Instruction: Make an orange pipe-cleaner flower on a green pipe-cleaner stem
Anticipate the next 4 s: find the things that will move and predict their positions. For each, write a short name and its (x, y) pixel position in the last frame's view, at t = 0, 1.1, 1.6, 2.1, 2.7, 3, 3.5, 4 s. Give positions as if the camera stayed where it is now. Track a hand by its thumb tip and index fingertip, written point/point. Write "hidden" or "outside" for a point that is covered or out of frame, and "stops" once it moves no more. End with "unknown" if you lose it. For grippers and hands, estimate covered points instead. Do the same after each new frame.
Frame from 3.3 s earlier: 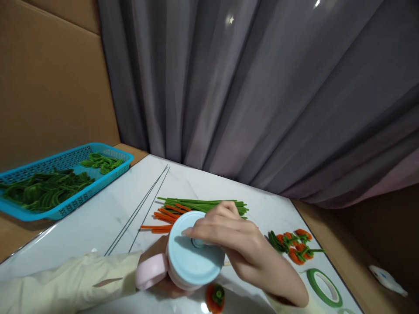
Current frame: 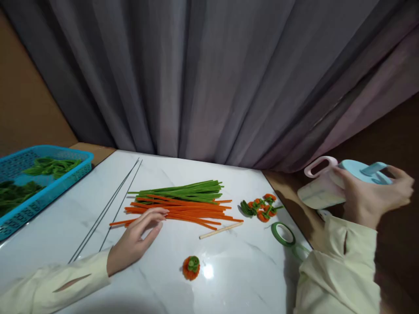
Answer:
pastel tumbler with blue lid and pink handle: (340, 185) (317, 200) stops
orange pipe-cleaner flower with green stem: (191, 267) (193, 233) (188, 235) (192, 239) (195, 247) (195, 240) (193, 242) (189, 234)
left hand: (160, 224)/(165, 221) (195, 243)/(198, 225) (190, 244)/(194, 225) (193, 248)/(194, 233) (199, 244)/(196, 233) (195, 241)/(194, 230) (188, 248)/(195, 238) (185, 243)/(191, 229)
right hand: (332, 168)/(390, 168) (241, 220)/(235, 215) (203, 230)/(195, 234) (210, 242)/(204, 256) (212, 244)/(197, 244) (232, 223)/(222, 224) (220, 225)/(214, 231) (241, 236)/(217, 223)

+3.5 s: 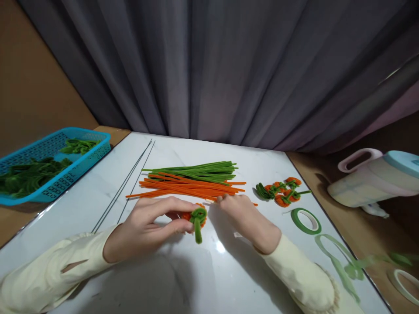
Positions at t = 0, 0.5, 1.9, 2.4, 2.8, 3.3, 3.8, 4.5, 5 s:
orange pipe-cleaner flower with green stem: (196, 217) (192, 209) (190, 210) (184, 214) (184, 220) (181, 215) (180, 220) (181, 215) (179, 209)
left hand: (191, 222)/(199, 213) (188, 217)/(193, 204) (185, 220)/(192, 214) (182, 218)/(191, 208) (182, 226)/(193, 216) (180, 222)/(187, 214) (182, 229)/(187, 220) (181, 225)/(183, 214) (178, 218)/(181, 207)
right hand: (230, 205)/(224, 211) (250, 215)/(220, 199) (223, 232)/(192, 203) (224, 232)/(192, 203) (230, 239)/(191, 211) (226, 236)/(186, 208) (227, 243)/(188, 213) (226, 238)/(187, 212) (232, 224)/(194, 199)

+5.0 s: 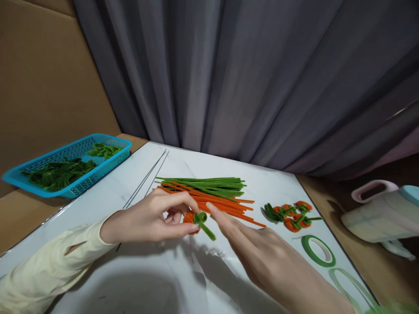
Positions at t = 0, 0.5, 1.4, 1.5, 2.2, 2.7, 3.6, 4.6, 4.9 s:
orange pipe-cleaner flower with green stem: (196, 219) (192, 233) (203, 253) (203, 253) (205, 241) (207, 242) (207, 239) (207, 245) (206, 248)
left hand: (195, 227)/(197, 217) (191, 233)/(194, 221) (200, 252)/(204, 243) (200, 252)/(204, 244) (200, 248)/(211, 239) (199, 250)/(215, 245) (201, 246)/(209, 235) (201, 243)/(210, 241) (202, 247)/(211, 243)
right hand: (244, 240)/(211, 211) (212, 225)/(211, 231) (219, 247)/(209, 248) (220, 248)/(210, 248) (222, 244)/(210, 237) (224, 240)/(213, 240) (231, 248)/(211, 244) (216, 240)/(218, 232) (216, 239)/(215, 239)

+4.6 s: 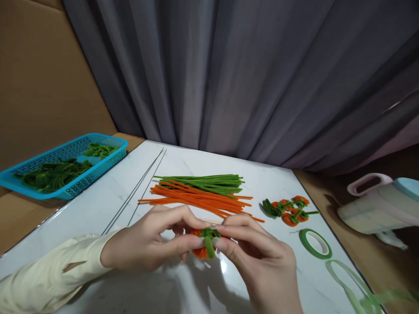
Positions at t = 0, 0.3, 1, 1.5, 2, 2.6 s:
left hand: (199, 241)/(207, 239) (200, 245)/(209, 241) (206, 244)/(208, 239) (207, 234)/(207, 226) (204, 243)/(211, 232) (200, 248)/(210, 240)
right hand: (214, 238)/(215, 230) (213, 237)/(212, 237) (213, 235)/(212, 242) (221, 223)/(214, 221) (232, 234)/(216, 241) (224, 252)/(206, 235)

